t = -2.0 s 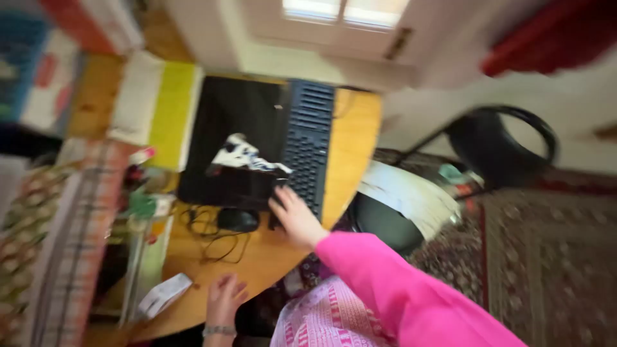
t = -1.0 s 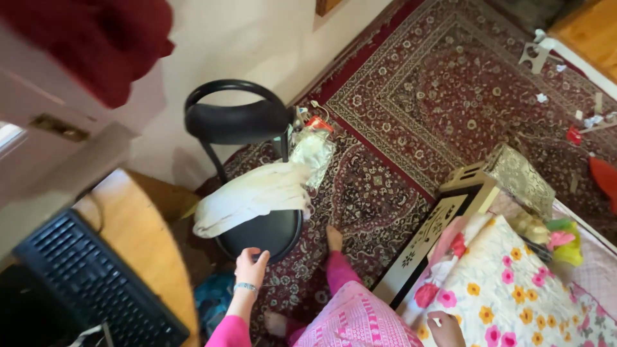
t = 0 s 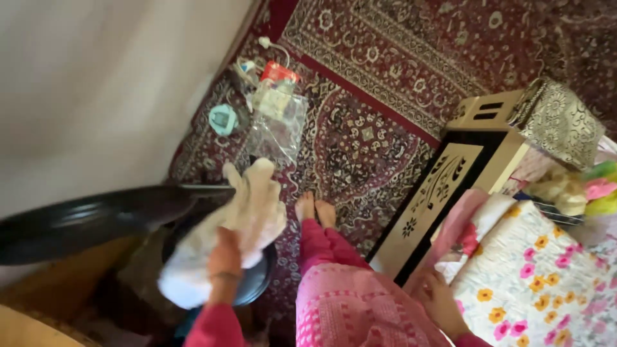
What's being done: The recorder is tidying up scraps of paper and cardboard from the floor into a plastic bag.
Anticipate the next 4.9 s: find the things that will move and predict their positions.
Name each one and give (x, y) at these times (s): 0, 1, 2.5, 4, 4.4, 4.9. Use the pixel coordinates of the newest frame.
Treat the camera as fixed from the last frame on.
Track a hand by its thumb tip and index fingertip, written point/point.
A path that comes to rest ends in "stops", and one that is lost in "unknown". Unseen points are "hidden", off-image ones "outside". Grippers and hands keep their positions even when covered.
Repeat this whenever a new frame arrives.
white towel with pink stripe: (228, 231) (603, 329) (572, 240) (481, 251) (510, 250) (455, 240)
left hand: (233, 236)/(221, 231) (509, 308)/(504, 284) outside (230, 152)/(241, 129) (193, 72)/(193, 53) (256, 115)/(250, 94)
right hand: (413, 290)/(414, 276) outside outside outside outside outside

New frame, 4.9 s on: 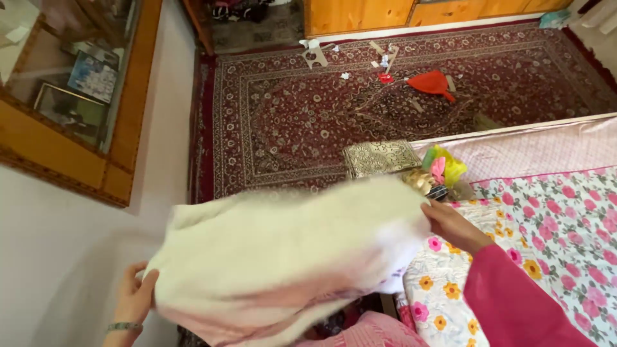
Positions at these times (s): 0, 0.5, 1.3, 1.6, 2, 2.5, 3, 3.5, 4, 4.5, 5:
white towel with pink stripe: (289, 258) (315, 274) (318, 290) (313, 270) (319, 271) (311, 254) (308, 296) outside outside stops
left hand: (155, 272)/(154, 267) (198, 297)/(183, 277) outside/(126, 329) (187, 333)/(190, 329) outside/(200, 333) (323, 278)/(310, 253) outside outside outside outside (277, 308)/(275, 311)
right hand: (425, 205)/(413, 206) (434, 216)/(426, 220) (449, 220)/(441, 201) (415, 219)/(412, 219) (400, 205)/(395, 203) (319, 259)/(314, 255) (294, 311)/(287, 322) outside outside (359, 246)/(358, 250) (288, 210)/(291, 209)

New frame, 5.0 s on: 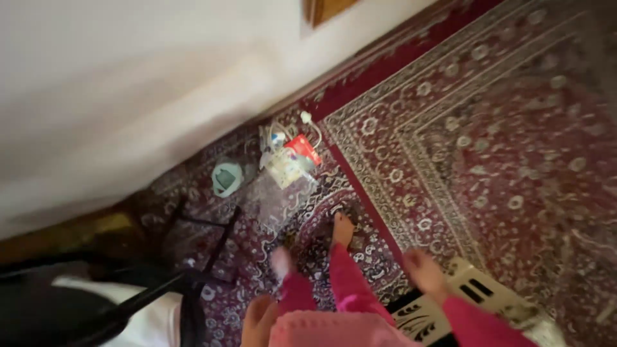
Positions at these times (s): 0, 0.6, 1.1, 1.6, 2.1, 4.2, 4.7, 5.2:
clear plastic bag: (281, 193) (281, 193) (297, 205) (325, 234) (323, 211) hidden (558, 200) hidden
red and cream paper scraps: (296, 157) (296, 157) (309, 179) (329, 212) (321, 190) hidden outside outside
left hand: (274, 305)/(270, 295) (286, 178)/(264, 160) (294, 190)/(294, 185) (322, 220)/(320, 213) (261, 241)/(258, 238) unknown
right hand: (406, 259)/(407, 256) (297, 171)/(311, 145) (313, 183)/(314, 173) (326, 219)/(324, 212) (324, 196)/(318, 187) unknown

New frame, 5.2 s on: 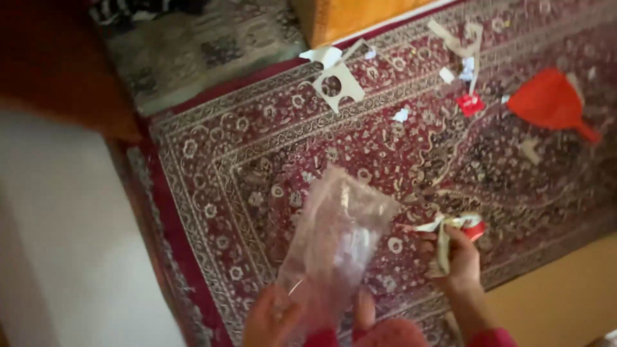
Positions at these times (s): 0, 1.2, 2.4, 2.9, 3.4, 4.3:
clear plastic bag: hidden (442, 78) (428, 91) (393, 89) (389, 74) (369, 72)
red and cream paper scraps: (451, 231) (412, 126) (419, 136) (388, 156) (400, 126) (334, 155)
right hand: (445, 229)/(434, 233) (429, 142)/(438, 109) (401, 130)/(396, 124) (390, 165)/(401, 155) (399, 120)/(395, 121) (336, 152)/(348, 154)

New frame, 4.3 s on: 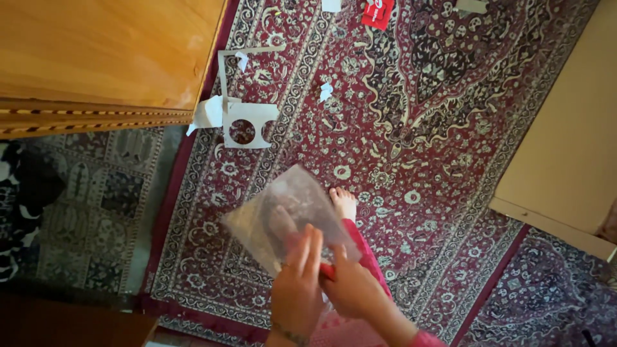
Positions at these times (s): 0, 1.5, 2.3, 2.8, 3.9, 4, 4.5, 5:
clear plastic bag: (289, 222) (250, 244) (282, 157) (281, 121) (301, 105) (307, 91) (340, 128) (337, 150)
red and cream paper scraps: (323, 270) (268, 224) (264, 140) (275, 108) (310, 113) (318, 100) (345, 139) (353, 156)
crumpled printed receipt: (241, 61) (241, 61) (241, 61) (241, 61) (308, 74) (315, 76) (327, 112) (329, 122)
left hand: (310, 268)/(307, 229) (278, 255)/(272, 238) (256, 173)/(253, 142) (263, 137)/(267, 116) (294, 100)/(280, 95) (307, 90)/(298, 74) (322, 121)/(316, 105) (311, 117)/(314, 122)
right hand: (323, 272)/(331, 248) (298, 248)/(298, 234) (316, 125)/(308, 119) (325, 87)/(325, 78) (327, 77)/(325, 75) (327, 86)/(327, 75) (337, 116)/(331, 107) (342, 125)/(336, 119)

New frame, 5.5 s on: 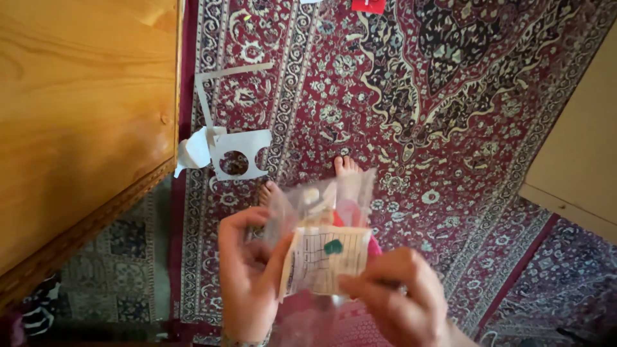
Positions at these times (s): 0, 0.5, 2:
clear plastic bag: (323, 217) (335, 268) (328, 247)
red and cream paper scraps: (333, 214) hidden (328, 234)
left hand: (287, 243)/(270, 227) (299, 251)/(302, 243) (331, 263)/(336, 260)
right hand: (364, 281)/(351, 266) (369, 303)/(350, 286) (342, 273)/(359, 258)

